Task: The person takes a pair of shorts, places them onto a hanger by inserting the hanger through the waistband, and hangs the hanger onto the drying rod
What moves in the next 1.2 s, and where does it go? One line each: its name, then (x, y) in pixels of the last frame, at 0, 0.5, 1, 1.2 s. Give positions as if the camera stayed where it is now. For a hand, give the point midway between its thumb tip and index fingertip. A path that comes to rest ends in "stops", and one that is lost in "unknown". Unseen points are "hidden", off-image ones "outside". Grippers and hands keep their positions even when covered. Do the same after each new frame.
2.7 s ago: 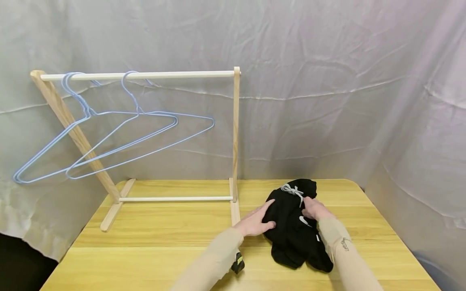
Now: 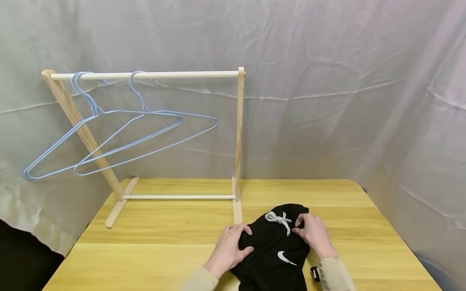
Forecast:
black shorts with white drawstring: (273, 248) (267, 248) (261, 247) (259, 247)
left hand: (253, 241) (238, 222) (224, 216) (223, 219)
right hand: (297, 229) (300, 219) (296, 227) (296, 227)

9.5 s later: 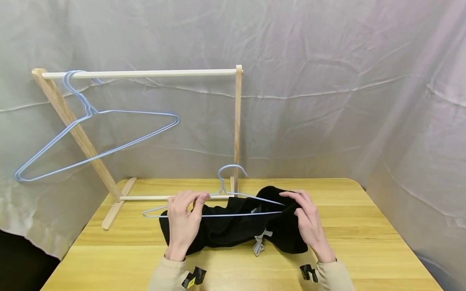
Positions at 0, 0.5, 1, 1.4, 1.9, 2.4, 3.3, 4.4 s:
light blue wire hanger: (223, 197) (232, 198) (237, 201) (237, 201) (245, 205) (258, 207) (263, 209) (306, 191)
left hand: (210, 196) (216, 198) (220, 202) (218, 201) (224, 203) (240, 207) (246, 206) (226, 226)
right hand: (291, 201) (288, 200) (287, 199) (287, 200) (281, 201) (276, 202) (268, 208) (308, 192)

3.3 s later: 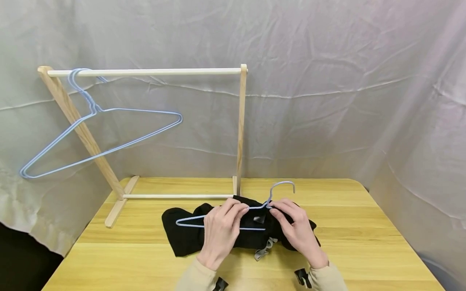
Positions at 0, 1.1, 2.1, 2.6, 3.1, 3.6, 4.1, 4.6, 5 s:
light blue wire hanger: (267, 209) (310, 192) (297, 198) (291, 202) (279, 210) (268, 214) (262, 215) (259, 209) (254, 204)
left hand: (249, 206) (229, 226) (194, 208) (194, 210) (205, 211) (228, 214) (237, 219) (233, 214) (226, 210)
right hand: (271, 208) (312, 193) (300, 200) (293, 204) (282, 209) (270, 213) (267, 214) (273, 211) (281, 207)

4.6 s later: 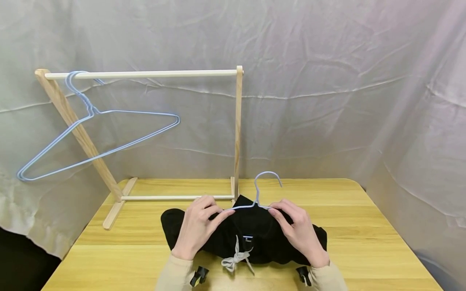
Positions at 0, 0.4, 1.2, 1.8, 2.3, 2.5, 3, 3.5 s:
black shorts with white drawstring: (245, 232) (244, 231) (243, 229) (242, 229) (242, 230) (241, 230) (234, 227) (231, 220)
light blue wire hanger: (256, 209) (251, 204) (245, 196) (245, 198) (247, 199) (245, 197) (235, 191) (225, 180)
left hand: (230, 215) (223, 211) (213, 205) (213, 205) (214, 206) (214, 206) (207, 202) (200, 192)
right hand: (270, 211) (278, 207) (289, 201) (287, 199) (288, 198) (289, 196) (277, 173) (255, 147)

